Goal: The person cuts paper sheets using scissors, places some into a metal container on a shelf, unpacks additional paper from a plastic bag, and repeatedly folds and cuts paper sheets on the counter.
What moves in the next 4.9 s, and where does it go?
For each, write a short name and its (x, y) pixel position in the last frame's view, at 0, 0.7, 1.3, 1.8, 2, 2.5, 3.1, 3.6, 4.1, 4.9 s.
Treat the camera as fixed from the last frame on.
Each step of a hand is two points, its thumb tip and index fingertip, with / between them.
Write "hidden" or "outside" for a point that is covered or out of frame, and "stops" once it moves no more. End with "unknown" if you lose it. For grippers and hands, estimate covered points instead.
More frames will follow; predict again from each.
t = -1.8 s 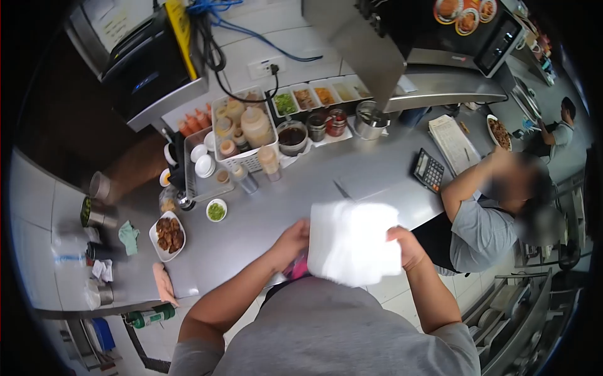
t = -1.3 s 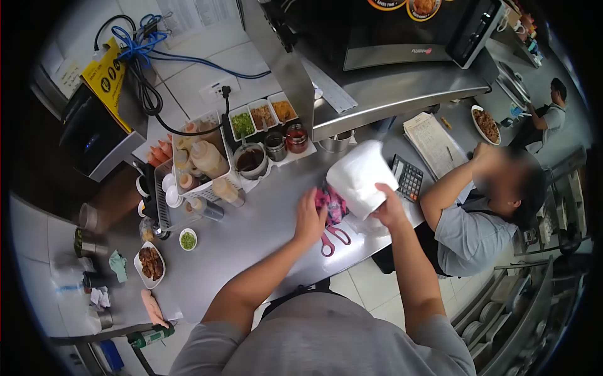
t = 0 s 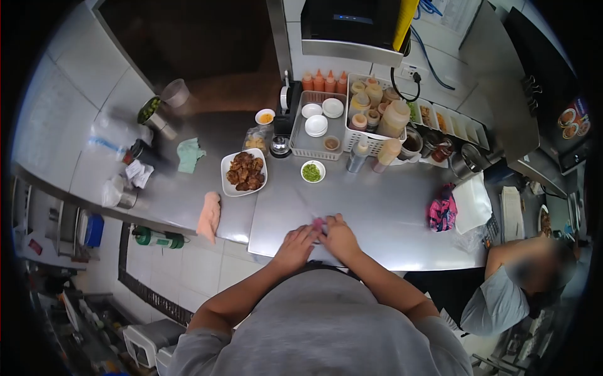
pink-handled scissors: (317, 223) (277, 202) stops
white paper towel sheet: hidden (478, 196) (499, 210) (432, 218) (395, 211) (398, 225) stops
white paper towel sheet: hidden hidden hidden hidden hidden hidden (471, 195) (474, 194) (429, 214) (372, 232)
left hand: (314, 250)/(319, 231) (335, 241)/(341, 227) (400, 246)/(401, 229) (400, 222)/(397, 210) (356, 220)/(358, 211) (333, 231)/(325, 211) (362, 237)/(364, 216) (362, 243)/(367, 230) (412, 224)/(401, 203) (336, 221)/(334, 214)
right hand: (318, 238)/(324, 222) (476, 204)/(478, 205) (477, 203)/(474, 205) (405, 215)/(399, 219) (406, 214)/(401, 216) (456, 208)/(460, 204) (475, 189)/(476, 191) (482, 193)/(481, 194) (426, 216)/(421, 217) (409, 228)/(407, 230)

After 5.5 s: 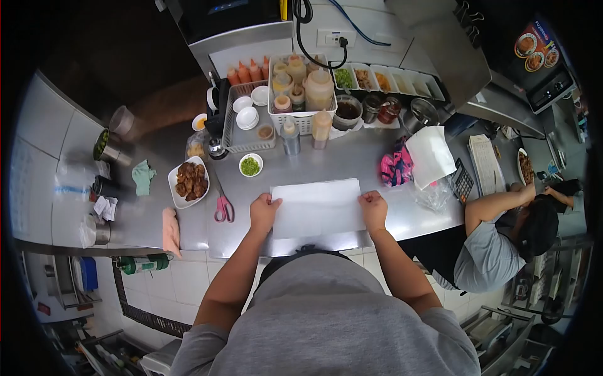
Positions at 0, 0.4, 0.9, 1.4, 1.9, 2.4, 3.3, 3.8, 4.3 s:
white paper towel sheet: hidden hidden (425, 152) (425, 152) (334, 188) (304, 197) (317, 207) (326, 196) (311, 202)
left hand: (280, 201)/(273, 203) (280, 201)/(273, 204) (283, 201)/(266, 185) (310, 228)/(309, 203) (334, 191)/(326, 171) (298, 193)/(315, 195) (278, 206)/(281, 207) (287, 201)/(291, 183) (305, 209)/(310, 205)
right hand: (361, 197)/(365, 198) (359, 196)/(363, 197) (430, 147)/(435, 147) (437, 147)/(437, 148) (348, 185)/(346, 190) (317, 195)/(314, 200) (360, 197)/(357, 200) (337, 194)/(335, 190) (330, 190)/(325, 194)

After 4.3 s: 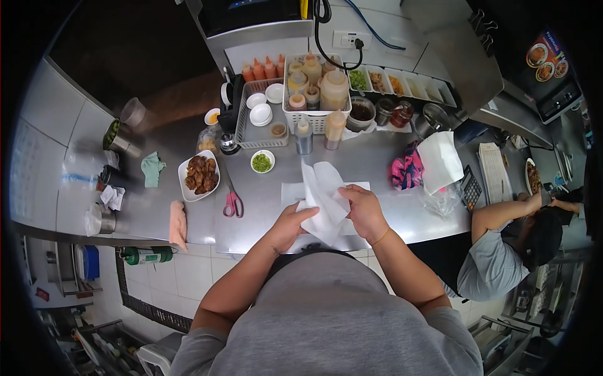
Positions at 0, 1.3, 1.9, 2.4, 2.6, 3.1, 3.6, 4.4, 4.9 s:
white paper towel sheet: hidden (281, 216) (255, 194) (310, 178) (320, 187) (324, 192) (327, 205) stops
left hand: (316, 208)/(321, 204) (291, 214)/(288, 211) (240, 181)/(253, 188) (318, 201)/(308, 174) (322, 204)/(300, 170) (305, 192)/(326, 192) (292, 214)/(297, 208) (292, 216)/(292, 216) (295, 216)/(280, 200)
right hand: (342, 190)/(337, 193) (371, 211)/(373, 204) (337, 209)/(337, 198) (318, 198)/(322, 197) (335, 192)/(334, 193) (349, 189)/(343, 190) (376, 198)/(368, 199) (371, 213)/(376, 199) (390, 194)/(397, 181)

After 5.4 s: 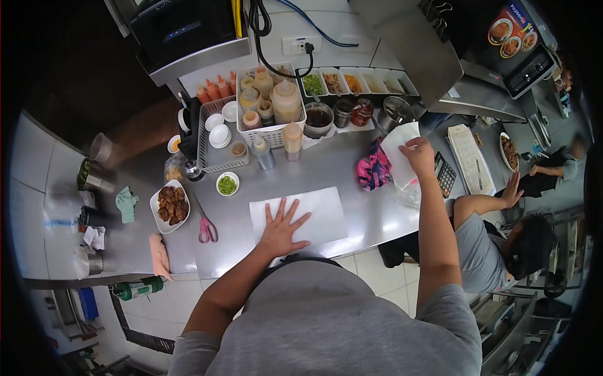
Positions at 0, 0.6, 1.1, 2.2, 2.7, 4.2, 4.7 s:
white paper towel sheet: (400, 152) (390, 153) (310, 213) (297, 222) (295, 221) (293, 228) (293, 228)
white paper towel sheet: hidden hidden hidden hidden hidden (304, 225) (288, 221)
left hand: (308, 245)/(309, 214) (324, 231)/(315, 187) (299, 199)/(322, 199) (266, 232)/(267, 233) (264, 234)/(258, 236) (282, 200)/(313, 204) (268, 215)/(279, 215)
right hand: (405, 148)/(410, 147) (400, 149)/(396, 149) (314, 200)/(311, 204) (337, 214)/(343, 195) (340, 215)/(343, 198) (305, 209)/(303, 216) (331, 196)/(327, 200)

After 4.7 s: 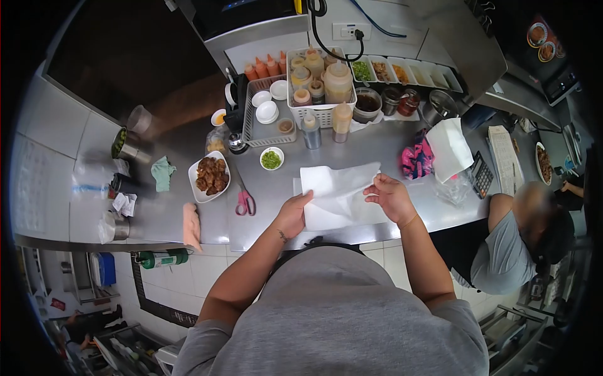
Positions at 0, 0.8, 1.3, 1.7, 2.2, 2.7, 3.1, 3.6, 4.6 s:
white paper towel sheet: hidden hidden hidden (278, 181) (327, 183) (329, 187) (340, 192) (341, 201) (335, 198)
left hand: (312, 191)/(322, 192) (307, 208)/(308, 205) (301, 202)/(304, 203) (271, 188)/(274, 189) (296, 186)/(318, 180) (321, 187)/(328, 180) (307, 192)/(314, 193) (297, 205)/(297, 208) (254, 208)/(240, 196)
right hand: (376, 178)/(372, 182) (379, 194)/(385, 178) (384, 190)/(389, 175) (354, 201)/(356, 193) (323, 193)/(324, 193) (330, 190)/(327, 193) (377, 179)/(374, 183) (390, 194)/(391, 196) (352, 200)/(351, 194)

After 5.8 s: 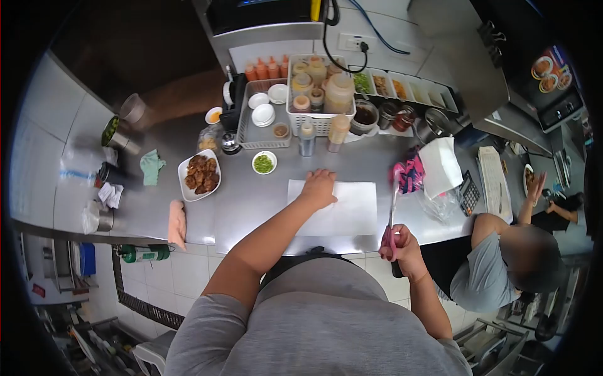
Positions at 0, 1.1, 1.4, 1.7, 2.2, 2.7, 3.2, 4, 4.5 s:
pink-handled scissors: (392, 228) (391, 243) (390, 239) (387, 239) (386, 244) (381, 250) (384, 252) (377, 259) (374, 258)
white paper towel sheet: (333, 208) (337, 193) (334, 190) (336, 184) (335, 193) (336, 198) (339, 210) (357, 231) (362, 236)
left hand: (335, 198)/(333, 179) (331, 189)/(368, 163) (330, 185)/(368, 158) (329, 183)/(370, 155) (330, 187)/(378, 159) (330, 204)/(380, 170) (340, 211)/(378, 173) (355, 249)/(392, 210) (352, 257)/(392, 219)
right hand: (382, 251)/(387, 236) (407, 295)/(375, 248) (407, 292)/(379, 251) (387, 286)/(380, 254) (377, 287)/(374, 250) (367, 286)/(366, 245) (361, 283)/(369, 251) (362, 302)/(359, 251) (357, 294)/(357, 252)

